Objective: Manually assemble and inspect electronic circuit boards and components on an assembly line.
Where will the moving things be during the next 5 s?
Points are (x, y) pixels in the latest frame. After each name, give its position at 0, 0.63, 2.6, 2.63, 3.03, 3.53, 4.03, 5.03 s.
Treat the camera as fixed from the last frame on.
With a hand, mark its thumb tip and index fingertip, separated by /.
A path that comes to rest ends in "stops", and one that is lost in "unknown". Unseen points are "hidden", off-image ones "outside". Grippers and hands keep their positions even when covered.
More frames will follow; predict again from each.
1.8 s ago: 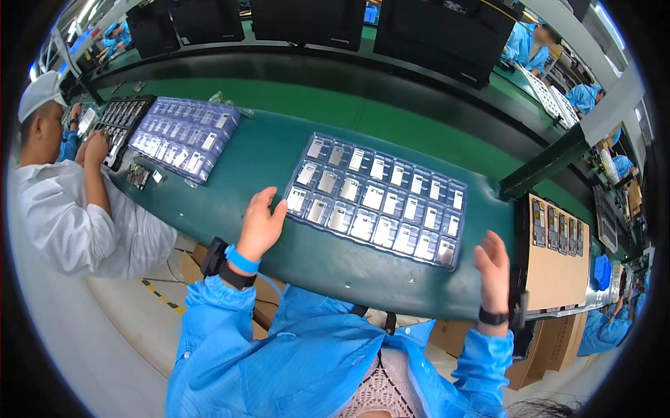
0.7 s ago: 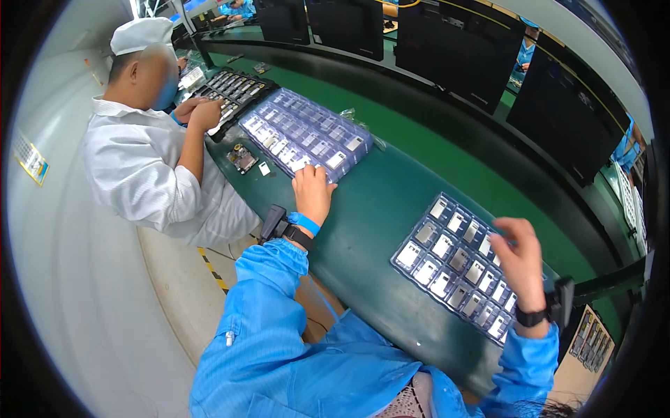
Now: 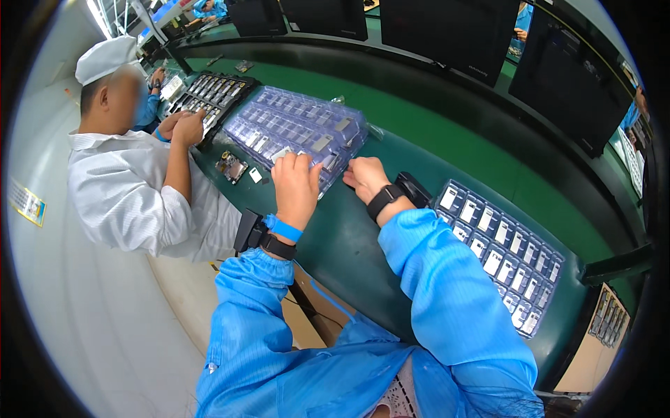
stack of clear plastic trays: (296, 134) (295, 131) (289, 123) (290, 123) (320, 137) (339, 172) (331, 133) (315, 100)
taped clear plastic tray of metal shields: hidden hidden (318, 183) (318, 184) (339, 200) (348, 222) (348, 222) (334, 190)
left hand: (319, 167)/(312, 161) (312, 166)/(303, 158) (297, 170)/(290, 171) (297, 171)/(291, 171) (325, 178)/(325, 169) (321, 226)/(333, 228) (280, 148)/(282, 137) (263, 122)/(262, 123)
right hand: (350, 161)/(346, 159) (332, 158)/(339, 158) (324, 124)/(322, 126) (324, 126)/(324, 126) (369, 147)/(368, 141) (414, 170)/(409, 160) (406, 138)/(398, 123) (373, 176)/(391, 174)

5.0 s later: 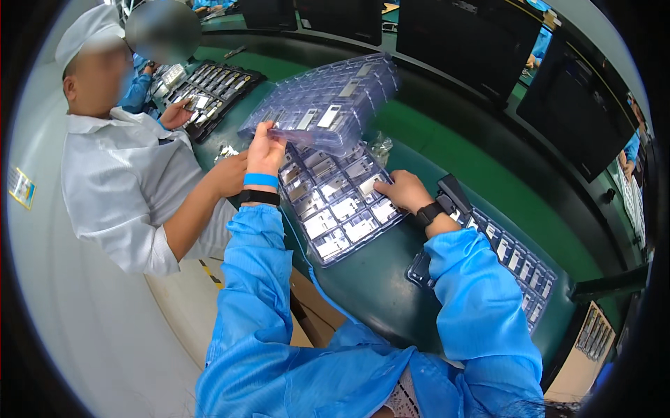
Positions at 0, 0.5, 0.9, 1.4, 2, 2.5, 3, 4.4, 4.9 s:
stack of clear plastic trays: (322, 102) (345, 93) (363, 86) (411, 132) (410, 131) (394, 127) (323, 103) (288, 131) (313, 140)
taped clear plastic tray of metal shields: (335, 196) (349, 211) (369, 197) (368, 223) (370, 231) (387, 205) (386, 194) (439, 223) (445, 225)
left hand: (268, 120)/(266, 121) (277, 116)/(276, 117) (286, 94)/(296, 92) (345, 115)/(348, 108) (349, 128)/(352, 120) (349, 127)/(344, 118) (283, 122)/(277, 112) (254, 138)/(258, 143) (424, 245)/(431, 249)
right hand: (378, 185)/(395, 184) (402, 213)/(408, 215) (423, 205)/(426, 211) (394, 179)/(408, 166) (320, 160)/(329, 145) (349, 243)/(348, 209) (365, 243)/(366, 218) (522, 227)/(518, 233) (525, 225)/(521, 233)

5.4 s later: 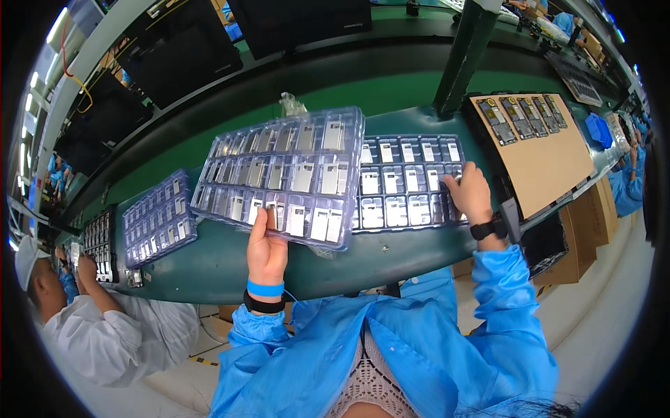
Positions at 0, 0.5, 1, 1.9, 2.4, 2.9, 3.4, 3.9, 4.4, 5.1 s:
clear plastic tray of metal shields: (403, 183) (403, 183) (403, 183) (403, 183) (399, 189) (385, 190) (433, 208) (521, 226) (519, 217) (313, 175)
taped clear plastic tray of metal shields: (281, 176) (296, 182) (300, 181) (298, 183) (264, 181) (262, 172) (265, 173) (316, 179) stops
left hand: (259, 212)/(264, 203) (287, 211)/(295, 200) (207, 231)/(190, 225) (202, 203)/(213, 205) (171, 214)/(183, 210) (177, 206)/(187, 204) (180, 205)/(189, 202) (228, 210)/(223, 212) (421, 245)/(423, 249) (229, 185)/(236, 192)
right hand: (446, 177)/(464, 170) (382, 180)/(384, 174) (379, 180)/(380, 165) (395, 179)/(398, 171) (470, 184)/(478, 191) (471, 195)/(481, 198) (528, 211)/(525, 197) (603, 211)/(596, 195) (607, 185)/(598, 166) (414, 155)/(417, 146)

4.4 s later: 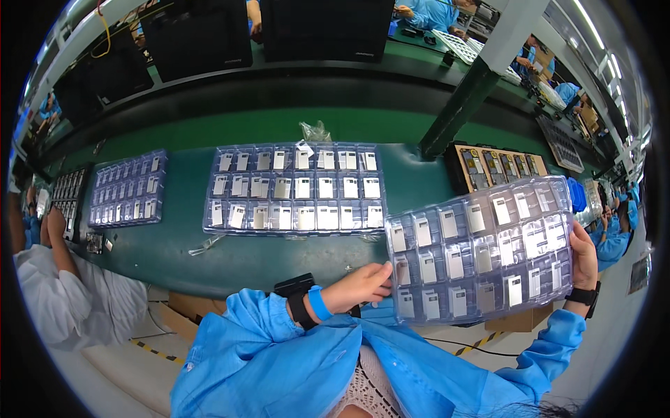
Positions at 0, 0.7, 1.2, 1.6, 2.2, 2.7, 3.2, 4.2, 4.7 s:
clear plastic tray of metal shields: (482, 253) (296, 183) (300, 191) stops
phone circuit board: hidden hidden (102, 141) (102, 141) (121, 147) (128, 125) (263, 213) (286, 165) (323, 188)
small metal shield cover: hidden hidden hidden hidden hidden hidden (361, 201) (375, 214) (392, 187)
left hand: (386, 266)/(386, 271) (213, 173)/(218, 182) (146, 154)/(145, 156) (114, 154)/(109, 157) (123, 132)/(111, 143) (133, 124)/(123, 126) (266, 240)/(267, 201) (266, 206)/(238, 174) (317, 232)/(296, 189)
right hand: (570, 233)/(564, 216) (393, 185)/(397, 177) (419, 183)/(423, 175) (417, 143)/(418, 142) (391, 106)/(393, 109) (365, 120)/(365, 120) (287, 227)/(291, 217) (372, 225)/(384, 219) (395, 200)/(395, 192)

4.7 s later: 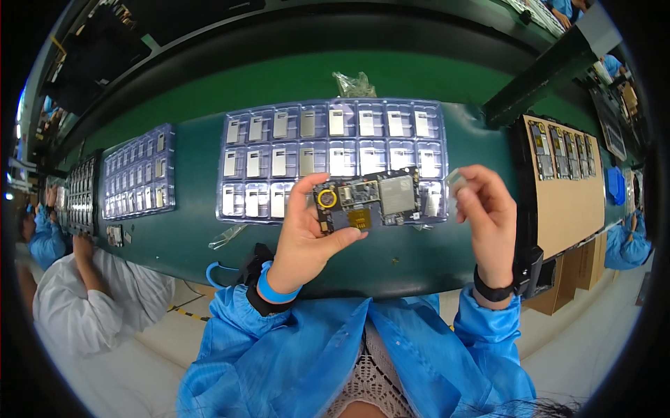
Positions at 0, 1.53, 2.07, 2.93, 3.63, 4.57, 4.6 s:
phone circuit board: (366, 201) (374, 217) (377, 217) (385, 220) (394, 226) (413, 220) (416, 222)
small metal shield cover: (456, 183) (379, 210) (382, 211) (383, 218) (386, 222) (404, 213) (407, 214)
left hand: (356, 233)/(328, 175) (379, 247)/(359, 194) (381, 247)/(363, 195) (368, 228)/(357, 206) (368, 224)/(364, 207) (379, 213)/(378, 198) (383, 217)/(380, 199)
right hand: (456, 195)/(456, 183) (395, 210)/(395, 207) (396, 211)/(400, 206) (395, 216)/(407, 213) (391, 222)/(404, 207) (406, 220)/(411, 204) (409, 221)/(415, 205)

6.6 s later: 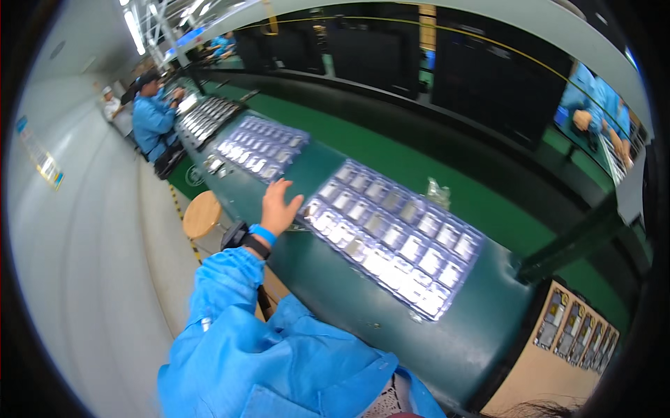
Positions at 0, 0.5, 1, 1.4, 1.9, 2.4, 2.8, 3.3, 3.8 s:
strip of clear tape: hidden hidden (299, 215) (303, 214) (307, 216) (276, 182) (258, 161) (248, 217) (244, 254)
left hand: (301, 197)/(292, 183) (312, 204)/(310, 196) (317, 182)/(317, 177) (305, 213)/(310, 221) (307, 217)/(307, 224) (279, 185)/(278, 183) (257, 165)/(259, 163) (256, 299)/(246, 298) (258, 279)/(257, 280)

